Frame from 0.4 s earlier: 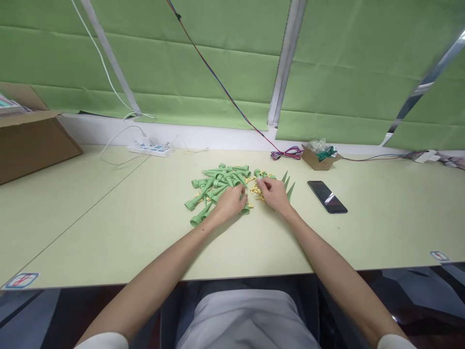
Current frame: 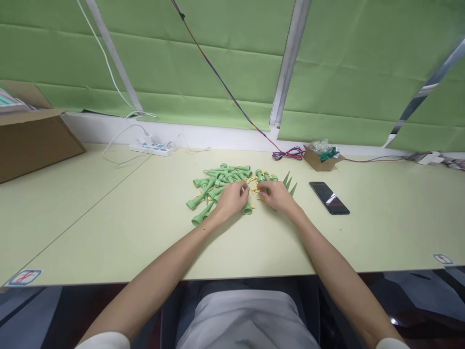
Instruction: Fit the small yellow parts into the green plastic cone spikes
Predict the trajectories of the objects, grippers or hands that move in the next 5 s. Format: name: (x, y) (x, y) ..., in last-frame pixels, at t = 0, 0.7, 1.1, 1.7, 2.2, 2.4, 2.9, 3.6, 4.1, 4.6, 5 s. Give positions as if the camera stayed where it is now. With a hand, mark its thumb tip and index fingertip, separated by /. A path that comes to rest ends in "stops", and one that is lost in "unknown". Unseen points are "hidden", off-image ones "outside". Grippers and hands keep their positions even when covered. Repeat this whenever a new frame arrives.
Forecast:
green cone spike: (248, 209) (248, 209) (248, 209) (248, 209) (248, 209) (248, 209) (248, 209) (248, 209) (248, 209) (247, 199) (247, 201)
small thin yellow part: (256, 191) (256, 193) (256, 193) (252, 186) (251, 185) (252, 183) stops
left hand: (248, 189)/(250, 194) (248, 190)/(249, 195) (248, 191)/(250, 195) (251, 185)/(253, 192) (250, 183)/(250, 191) (251, 181)/(250, 190) (252, 182)/(250, 191) (252, 182)/(249, 190) (250, 188)/(251, 189) (259, 200)/(250, 205) (258, 204)/(249, 208)
right hand: (261, 192)/(256, 192) (264, 198)/(256, 197) (264, 197)/(256, 197) (255, 189)/(251, 186) (253, 186)/(251, 187) (252, 185)/(251, 188) (254, 182)/(255, 186) stops

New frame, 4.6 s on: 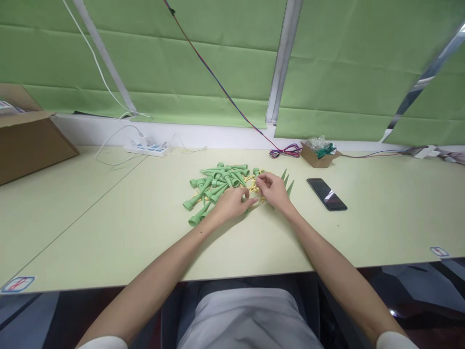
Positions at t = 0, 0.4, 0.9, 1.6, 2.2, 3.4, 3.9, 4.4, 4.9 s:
left hand: (257, 199)/(248, 204) (256, 203)/(247, 207) (253, 201)/(249, 208) (248, 186)/(246, 195) (243, 180)/(242, 188) (246, 180)/(246, 188) stops
right hand: (255, 178)/(256, 183) (254, 180)/(256, 183) (254, 180)/(255, 185) (255, 180)/(255, 184) (253, 182)/(252, 186) (249, 186)/(246, 189) (248, 186)/(246, 187) (248, 186)/(246, 188) (247, 184)/(252, 193)

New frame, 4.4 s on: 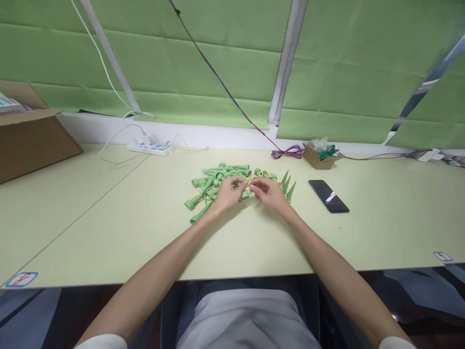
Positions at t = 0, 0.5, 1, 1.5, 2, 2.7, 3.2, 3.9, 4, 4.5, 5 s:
right hand: (249, 186)/(248, 188) (249, 185)/(253, 194) (250, 185)/(252, 190) (248, 183)/(258, 196) (250, 180)/(258, 197) (250, 187)/(249, 189) (249, 189)/(249, 191) (247, 186)/(256, 196) (248, 185)/(256, 197) (250, 190)/(250, 191) (248, 185)/(257, 197)

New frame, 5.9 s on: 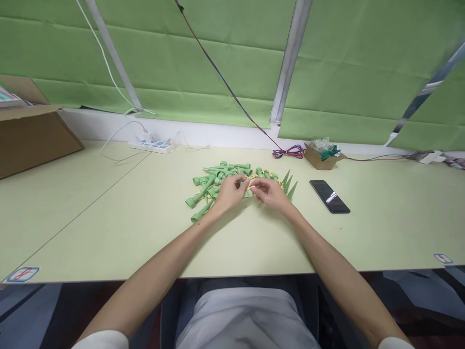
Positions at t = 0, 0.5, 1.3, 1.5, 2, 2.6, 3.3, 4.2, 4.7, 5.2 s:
right hand: (250, 189)/(250, 190) (249, 184)/(257, 197) (249, 187)/(254, 194) (249, 186)/(258, 196) (248, 188)/(254, 194) stops

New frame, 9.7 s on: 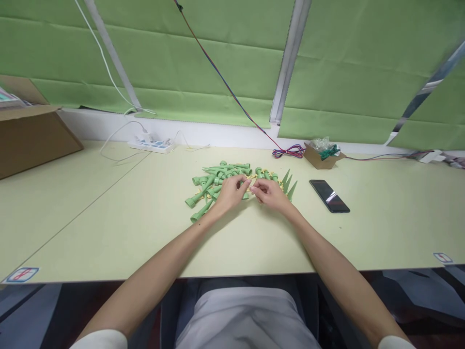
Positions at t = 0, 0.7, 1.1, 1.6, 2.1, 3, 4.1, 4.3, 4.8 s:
green cone spike: (246, 196) (246, 196) (246, 195) (244, 189) (247, 187) (245, 184) (244, 184) (245, 185) (252, 186)
small thin yellow part: (250, 185) (249, 186) (249, 185) (248, 190) (245, 193) (246, 195) hidden hidden hidden
left hand: (251, 181)/(248, 189) (250, 181)/(247, 190) (250, 181)/(247, 189) (247, 177)/(242, 168) (251, 182)/(249, 179) (247, 189)/(249, 181) (245, 190)/(247, 181) (247, 191)/(247, 182) (254, 190)/(255, 182)
right hand: (249, 188)/(256, 194) (248, 187)/(258, 196) (247, 187)/(257, 195) (248, 190)/(255, 196) (244, 195)/(253, 199) (247, 197)/(251, 201) (246, 196)/(251, 202) (247, 197)/(251, 203) (256, 178)/(257, 184)

